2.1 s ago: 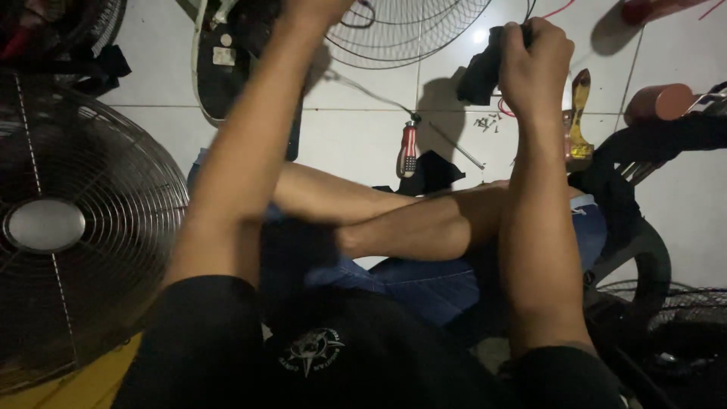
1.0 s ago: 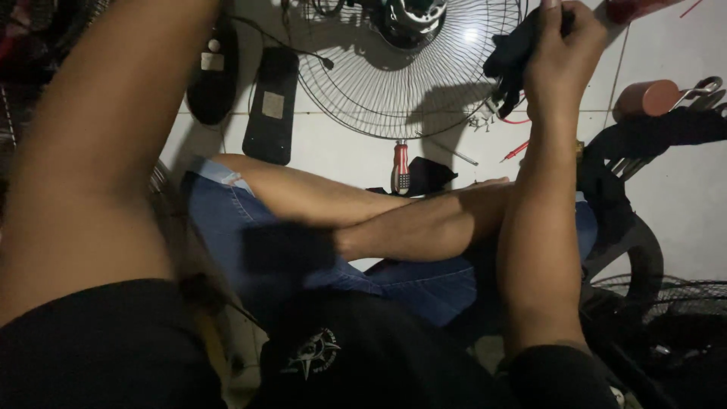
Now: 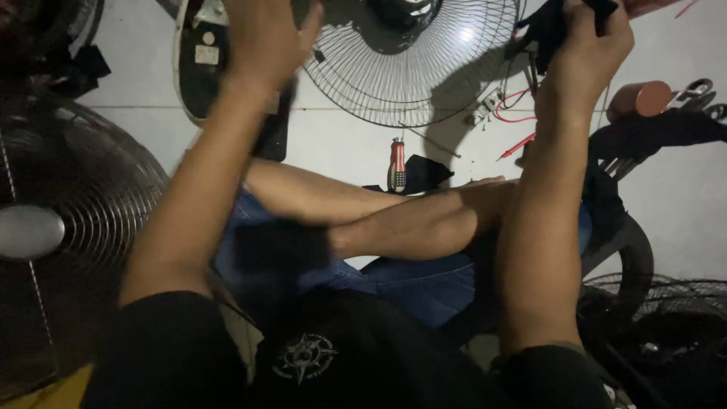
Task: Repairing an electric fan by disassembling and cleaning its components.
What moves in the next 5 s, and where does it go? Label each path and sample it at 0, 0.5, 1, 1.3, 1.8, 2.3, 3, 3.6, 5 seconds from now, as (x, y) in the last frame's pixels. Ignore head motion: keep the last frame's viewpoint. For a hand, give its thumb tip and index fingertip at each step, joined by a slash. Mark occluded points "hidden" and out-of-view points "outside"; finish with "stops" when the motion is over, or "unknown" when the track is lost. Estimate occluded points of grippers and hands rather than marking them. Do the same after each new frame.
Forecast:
black cleaning cloth: (550, 30) (435, 95) (413, 133) (418, 139) (422, 141) (412, 140) (406, 139) (403, 134) (378, 123)
yellow-handled paintbrush: (571, 135) (571, 135) (571, 135) (571, 135) (588, 148) (486, 29) (372, 9) (357, 27) (300, 53)
left hand: (317, 5)/outside (390, 167)/(387, 86) (377, 167)/(374, 144) (372, 168)/(371, 154) (374, 173)/(378, 149) (373, 154)/(372, 150) (369, 145)/(388, 109) (363, 137)/(377, 109) (361, 122)/(340, 85)
right hand: (580, 8)/(571, 1) (405, 151)/(394, 124) (548, 153)/(543, 162) (572, 147)/(602, 166) (572, 137)/(592, 140) (561, 46)/(569, 17) (456, 38)/(478, 32) (438, 50)/(464, 46) (406, 75)/(420, 85)

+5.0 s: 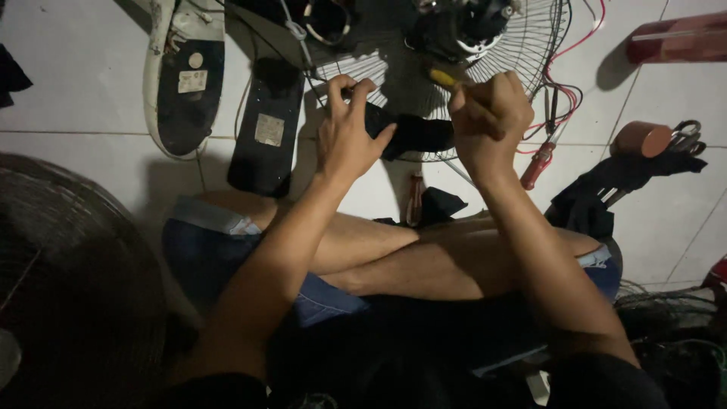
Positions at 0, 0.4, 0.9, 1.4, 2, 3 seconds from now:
yellow-handled paintbrush: (459, 89) (454, 86) (513, 87) (544, 41) (539, 51) (561, 43)
right hand: (460, 89)/(481, 105) (461, 85)/(476, 102) (511, 92)/(522, 96) (530, 50)/(562, 41) (526, 75)/(548, 65) (535, 47)/(564, 40)

